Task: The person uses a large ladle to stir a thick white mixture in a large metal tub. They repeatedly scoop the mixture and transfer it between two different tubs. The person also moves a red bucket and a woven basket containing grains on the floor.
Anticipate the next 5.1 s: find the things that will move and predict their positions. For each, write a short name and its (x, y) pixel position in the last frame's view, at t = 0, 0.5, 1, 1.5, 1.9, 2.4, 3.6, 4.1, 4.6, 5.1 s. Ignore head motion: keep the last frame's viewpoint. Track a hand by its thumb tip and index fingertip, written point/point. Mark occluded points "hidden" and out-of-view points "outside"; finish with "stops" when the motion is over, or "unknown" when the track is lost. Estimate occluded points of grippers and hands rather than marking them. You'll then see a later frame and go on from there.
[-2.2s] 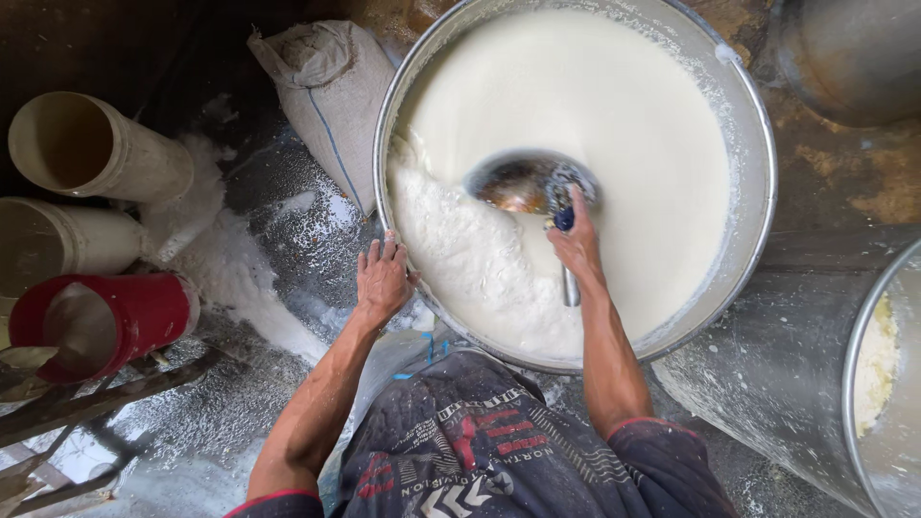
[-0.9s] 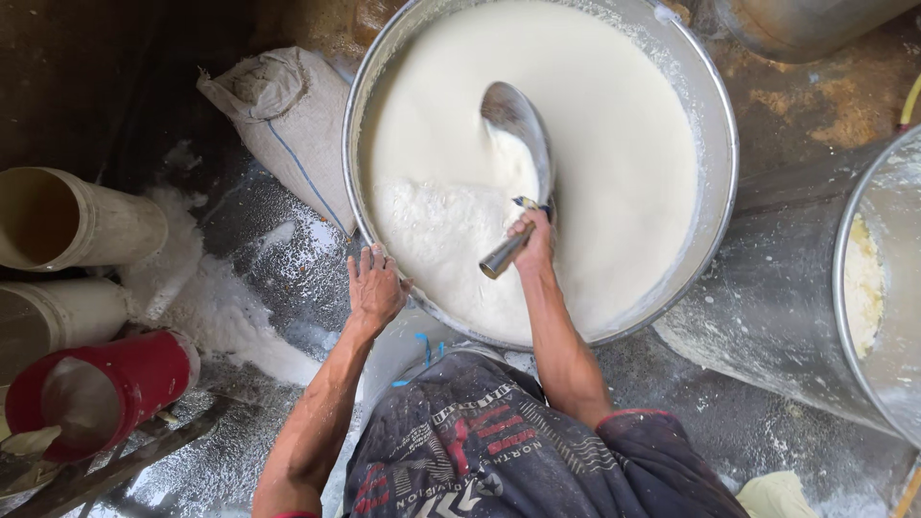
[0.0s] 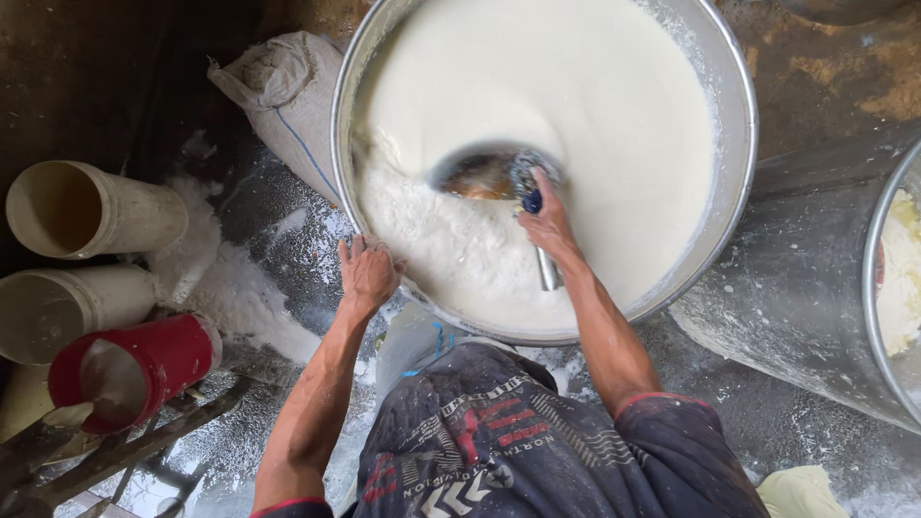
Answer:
large metal ladle: (504, 178) (572, 253) (479, 260) (322, 248) (346, 279) (332, 272) hidden hidden hidden hidden
cream plastic bucket: (92, 211) (92, 211) (92, 211) (92, 211) (92, 211) (92, 211) (92, 211) (145, 224) (192, 391) (172, 423)
left hand: (402, 262)/(381, 251) (399, 265)/(377, 261) (365, 283)/(338, 267) (336, 418)/(320, 433) (311, 477)/(316, 489) (299, 465)/(312, 474) (112, 212)/(145, 222) (186, 258)/(197, 263) (245, 379)/(251, 378) (211, 402)/(212, 400)
right hand: (521, 216)/(536, 166) (587, 301)/(620, 253) (551, 309)/(557, 243) (392, 230)/(339, 216) (390, 245)/(343, 240) (261, 258)/(244, 236) (206, 153)/(222, 145) (49, 145)/(44, 142) (96, 346)/(86, 322) (149, 316)/(155, 307)

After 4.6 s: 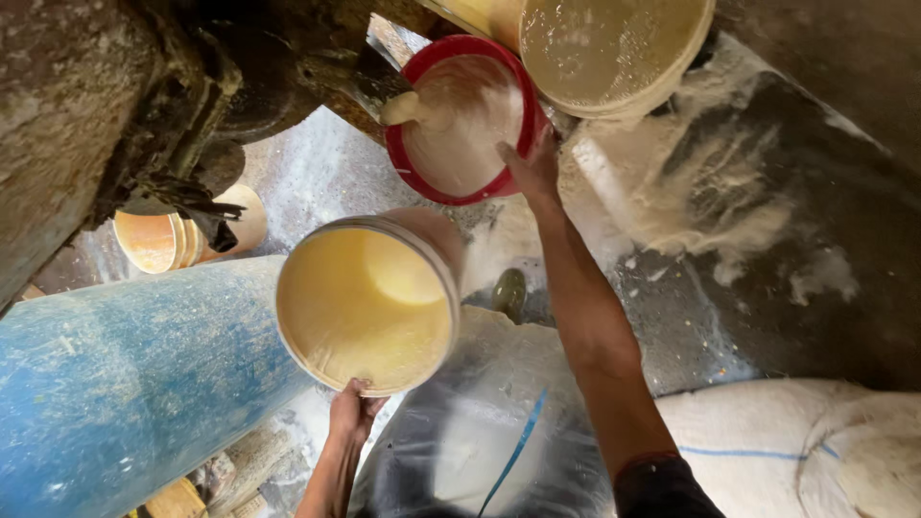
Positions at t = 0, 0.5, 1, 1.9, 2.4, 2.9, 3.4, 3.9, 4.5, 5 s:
cream plastic bucket: (373, 298) (361, 220) (460, 127) (481, 149) (481, 149) hidden hidden hidden hidden hidden
red plastic bucket: (465, 121) (484, 152) (615, 290) (492, 441) (379, 410) hidden hidden hidden hidden hidden
left hand: (360, 380)/(368, 369) (373, 272)/(381, 264) (447, 195)/(458, 188) (297, 430)/(312, 418) (157, 400)/(172, 396) (23, 262)/(42, 267) outside/(2, 212) outside outside outside
right hand: (500, 144)/(553, 122) (526, 211)/(541, 210) (653, 379)/(673, 369) (521, 466)/(528, 456) (308, 360)/(320, 360) (59, 130)/(92, 129) outside outside outside outside

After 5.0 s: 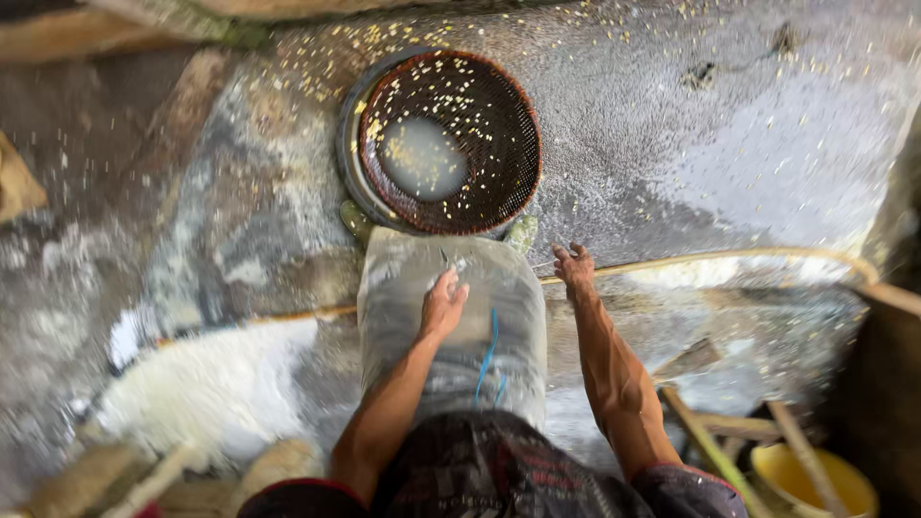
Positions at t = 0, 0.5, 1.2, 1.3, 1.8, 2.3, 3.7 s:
round brown woven basket: (450, 142) (454, 136) (628, 204) (632, 202) (590, 194) stops
black basin of grains: (430, 148) (430, 148) (430, 148) (430, 148) (426, 141) (429, 146) (458, 152)
left hand: (465, 290)/(452, 270) (384, 247)/(375, 236) (367, 197)/(350, 186) (357, 179)/(338, 168) (353, 123)/(340, 113) (354, 125)/(348, 123) (399, 142)/(390, 138)
right hand: (550, 242)/(566, 234) (503, 197)/(524, 196) (590, 274)/(595, 275) (586, 260)/(589, 265) (472, 227)/(470, 234) (446, 227)/(442, 232) (471, 237)/(470, 248)

